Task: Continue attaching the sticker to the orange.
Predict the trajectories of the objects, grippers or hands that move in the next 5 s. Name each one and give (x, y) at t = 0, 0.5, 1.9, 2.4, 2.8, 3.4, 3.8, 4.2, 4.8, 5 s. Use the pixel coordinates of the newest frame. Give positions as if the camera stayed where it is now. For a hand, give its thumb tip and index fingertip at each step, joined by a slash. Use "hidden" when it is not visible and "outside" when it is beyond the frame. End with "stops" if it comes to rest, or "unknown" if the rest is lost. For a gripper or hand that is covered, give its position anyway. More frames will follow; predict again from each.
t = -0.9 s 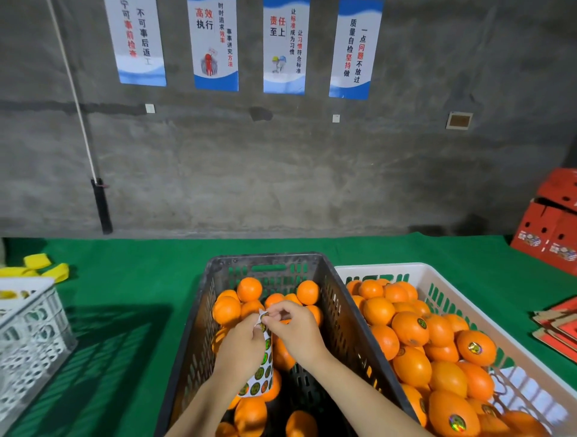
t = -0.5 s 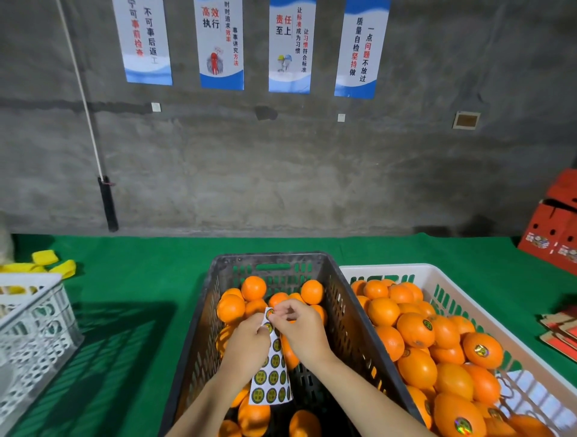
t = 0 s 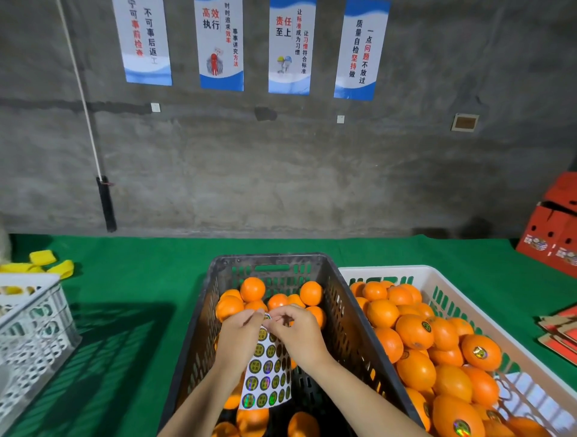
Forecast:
sheet of round holographic stickers: (267, 365) (264, 353) (257, 343) (253, 335) (241, 320) (241, 321) (243, 318) (257, 316) (338, 305) (363, 316)
orange: (303, 426) (303, 426) (303, 426) (303, 426) (303, 426) (303, 426) outside (299, 374) (510, 404) (538, 405)
single round sticker: (266, 318) (264, 315) (269, 317) (270, 323) (275, 363) (282, 423) outside hidden hidden hidden
left hand: (262, 314)/(262, 334) (259, 311)/(267, 313) (264, 307)/(267, 329) (262, 308)/(258, 334) (241, 308)/(240, 325) (260, 316)/(253, 330) (264, 320)/(259, 326) (257, 317)/(256, 323) (329, 302)/(323, 297) (345, 303)/(341, 296)
right hand: (266, 319)/(268, 317) (266, 318)/(264, 312) (269, 318)/(267, 311) (271, 321)/(269, 327) (286, 355)/(286, 361) (306, 434)/(315, 426) outside/(297, 427) (286, 369)/(291, 358) (438, 394)/(432, 356) (445, 378)/(441, 361)

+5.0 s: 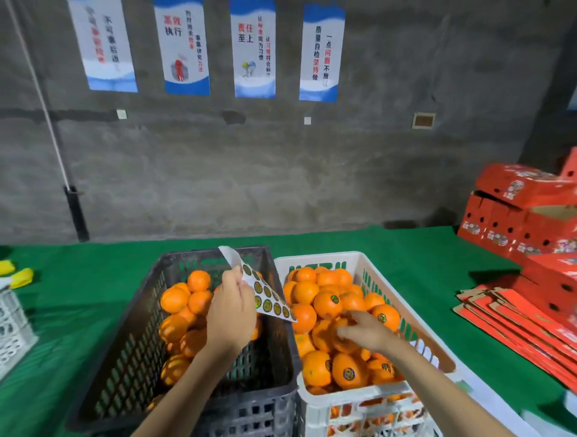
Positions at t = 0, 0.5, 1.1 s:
sheet of round holographic stickers: (257, 288) (257, 347) outside
left hand: (240, 278)/(242, 274) (241, 282)/(234, 295) outside/(226, 422)
right hand: (336, 336)/(340, 325) (289, 309)/(279, 304) outside

